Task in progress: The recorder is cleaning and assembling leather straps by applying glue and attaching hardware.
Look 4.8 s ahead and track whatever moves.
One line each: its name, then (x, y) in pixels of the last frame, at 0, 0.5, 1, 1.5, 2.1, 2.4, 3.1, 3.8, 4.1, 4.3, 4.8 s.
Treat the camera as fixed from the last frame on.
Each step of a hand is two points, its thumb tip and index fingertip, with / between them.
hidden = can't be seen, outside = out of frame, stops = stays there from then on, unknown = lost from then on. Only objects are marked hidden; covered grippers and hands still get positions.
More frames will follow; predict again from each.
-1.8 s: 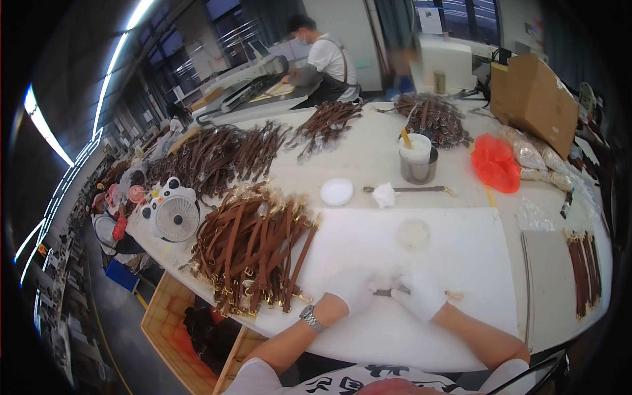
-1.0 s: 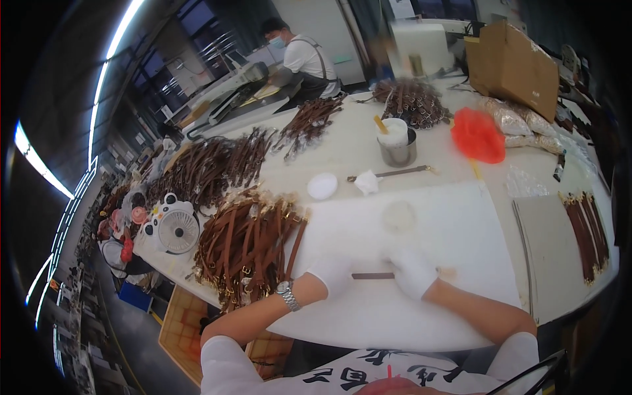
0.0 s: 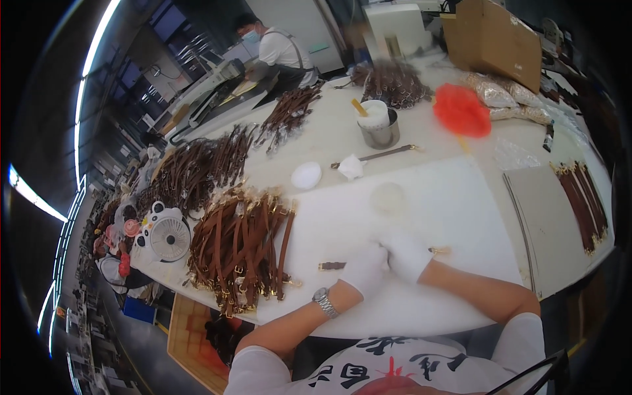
left hand: (385, 262)/(383, 261) (380, 260)/(378, 258) (352, 261)/(349, 259) (357, 264)/(355, 261) (414, 239)/(414, 234) (437, 246)/(442, 237) (372, 257)/(368, 257) (363, 260)/(359, 260) (360, 258)/(357, 256) (359, 262)/(355, 257) (354, 265)/(349, 260)
right hand: (387, 252)/(377, 242) (378, 250)/(374, 248) (384, 248)/(374, 241) (444, 157)/(439, 126) (443, 248)/(438, 234) (439, 255)/(443, 249) (441, 249)/(443, 244) (442, 248)/(443, 245) (439, 249)/(440, 240) (438, 251)/(436, 241) (435, 245)/(436, 240)

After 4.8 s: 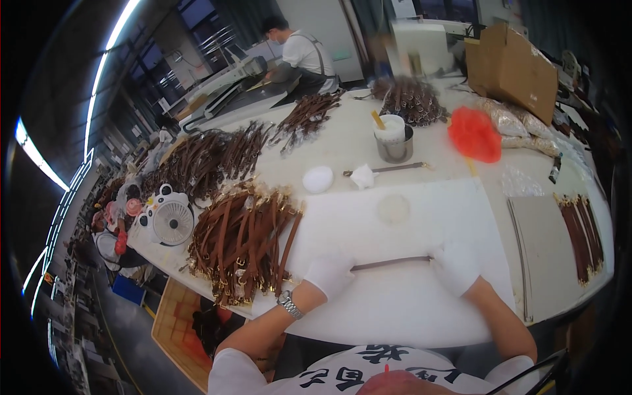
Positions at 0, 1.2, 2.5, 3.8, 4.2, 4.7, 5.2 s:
brown leather strap with gold buckle and clasp: (383, 263) (395, 271) (388, 268) (381, 269) (380, 268) (381, 270) (386, 269)
small white cloth wad: hidden (372, 264) (410, 267) hidden hidden hidden hidden
left hand: (353, 272)/(348, 267) (378, 265)/(378, 260) (410, 263)/(410, 256) (413, 274)/(412, 269) (422, 268)/(423, 265) (422, 274)/(422, 268) (371, 262)/(368, 263)
right hand: (434, 262)/(435, 256) (435, 269)/(438, 259) (442, 270)/(440, 262) (434, 275)/(432, 269) (437, 275)/(437, 268) (437, 276)/(441, 271) (440, 275)/(447, 271)

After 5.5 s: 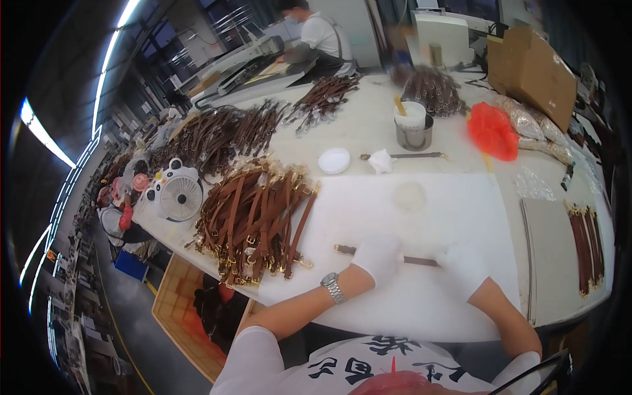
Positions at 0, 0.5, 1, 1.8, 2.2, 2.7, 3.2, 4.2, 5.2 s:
small white cloth wad: hidden (402, 257) (403, 261) (379, 254) (367, 250) (341, 248) (345, 245) (354, 249) (382, 190)
left hand: (395, 256)/(392, 254) (401, 256)/(397, 255) (402, 260)/(399, 258) (367, 255)/(363, 256) (365, 251)/(363, 247) (347, 244)/(343, 243) (350, 242)/(347, 241) (353, 250)/(351, 247) (385, 192)/(384, 186)
right hand: (442, 270)/(441, 263) (436, 266)/(436, 260) (435, 266)/(435, 262) (432, 264)/(434, 262) (436, 266)/(439, 259) (435, 264)/(438, 255) (357, 251)/(361, 243) (414, 263)/(420, 260) (407, 211)/(418, 165)

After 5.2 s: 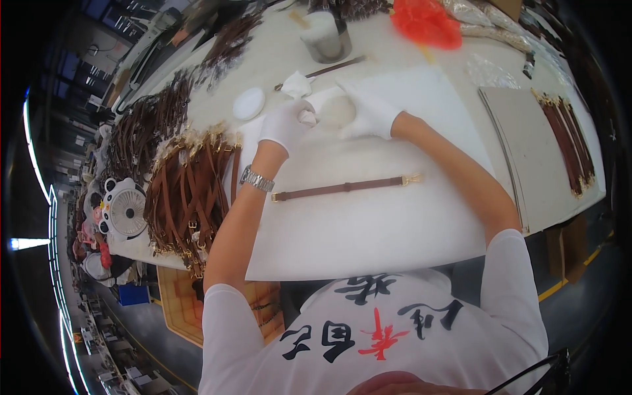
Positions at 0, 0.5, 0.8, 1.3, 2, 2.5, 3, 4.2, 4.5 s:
small white cloth wad: (308, 118) (322, 104) (312, 103) (249, 176) (319, 191) (304, 193) (285, 196) (292, 189) (315, 188)
left hand: (312, 119)/(308, 113) (322, 104)/(322, 99) (313, 103)/(315, 99) (245, 159)/(250, 156) (304, 193)/(305, 192) (302, 193)/(301, 191) (284, 196)/(279, 196) (291, 185)/(288, 187) (312, 184)/(308, 184)
right hand: (342, 132)/(340, 78) (339, 132)/(337, 86) (339, 133)/(337, 91) (337, 127)/(328, 92) (351, 195)/(345, 192) (353, 192)/(349, 187) (357, 189)/(354, 177) (355, 192)/(353, 183) (354, 193)/(353, 184)

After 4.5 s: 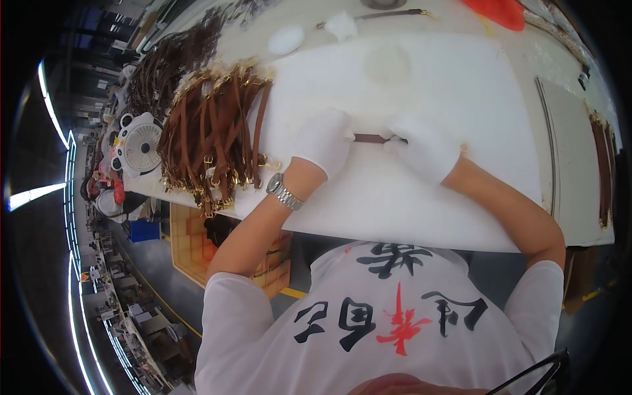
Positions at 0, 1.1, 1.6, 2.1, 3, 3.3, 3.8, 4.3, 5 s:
brown leather strap with gold buckle and clasp: (385, 140) (385, 139) (377, 141) (380, 140) (380, 140) (373, 139) (370, 140) (366, 142) (385, 139)
small white cloth wad: (349, 136) (312, 136) (301, 131) (314, 129) (317, 132) (380, 140) (395, 136) (420, 147) (410, 120)
left hand: (346, 131)/(342, 130) (309, 132)/(306, 131) (299, 127)/(296, 127) (313, 123)/(310, 123) (312, 127)/(310, 129) (378, 136)/(375, 133) (389, 130)/(385, 130) (415, 143)/(414, 139) (417, 126)/(414, 122)
right hand: (390, 149)/(391, 139) (392, 147)/(394, 136) (395, 147)/(395, 137) (393, 145)/(394, 136) (393, 148)/(393, 136) (434, 145)/(432, 131) (433, 149)/(437, 144) (432, 152)/(439, 147) (438, 156)/(442, 137)

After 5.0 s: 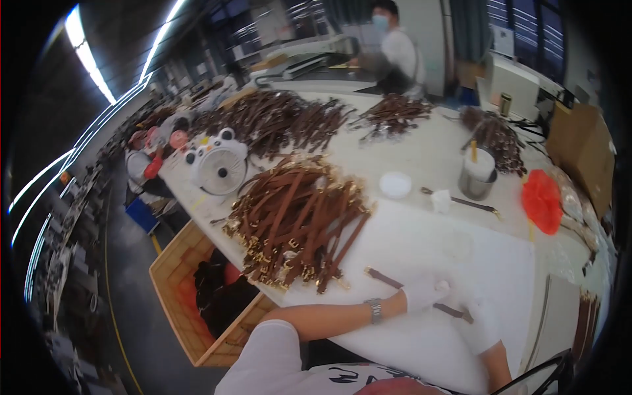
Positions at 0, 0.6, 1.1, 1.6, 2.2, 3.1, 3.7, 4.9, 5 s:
brown leather strap with gold buckle and clasp: (420, 296) (409, 299) (409, 296) (409, 295) (417, 301) (409, 298) stops
small white cloth wad: (441, 287) (426, 288) (423, 287) (423, 283) (432, 283) (418, 292) stops
left hand: (445, 294)/(443, 290) (436, 295)/(435, 291) (436, 292)/(433, 288) (433, 285)/(431, 287) (440, 286)/(432, 289) (432, 294)/(423, 301) (431, 290)/(423, 299) (430, 297)/(428, 300) (430, 297)/(427, 301)

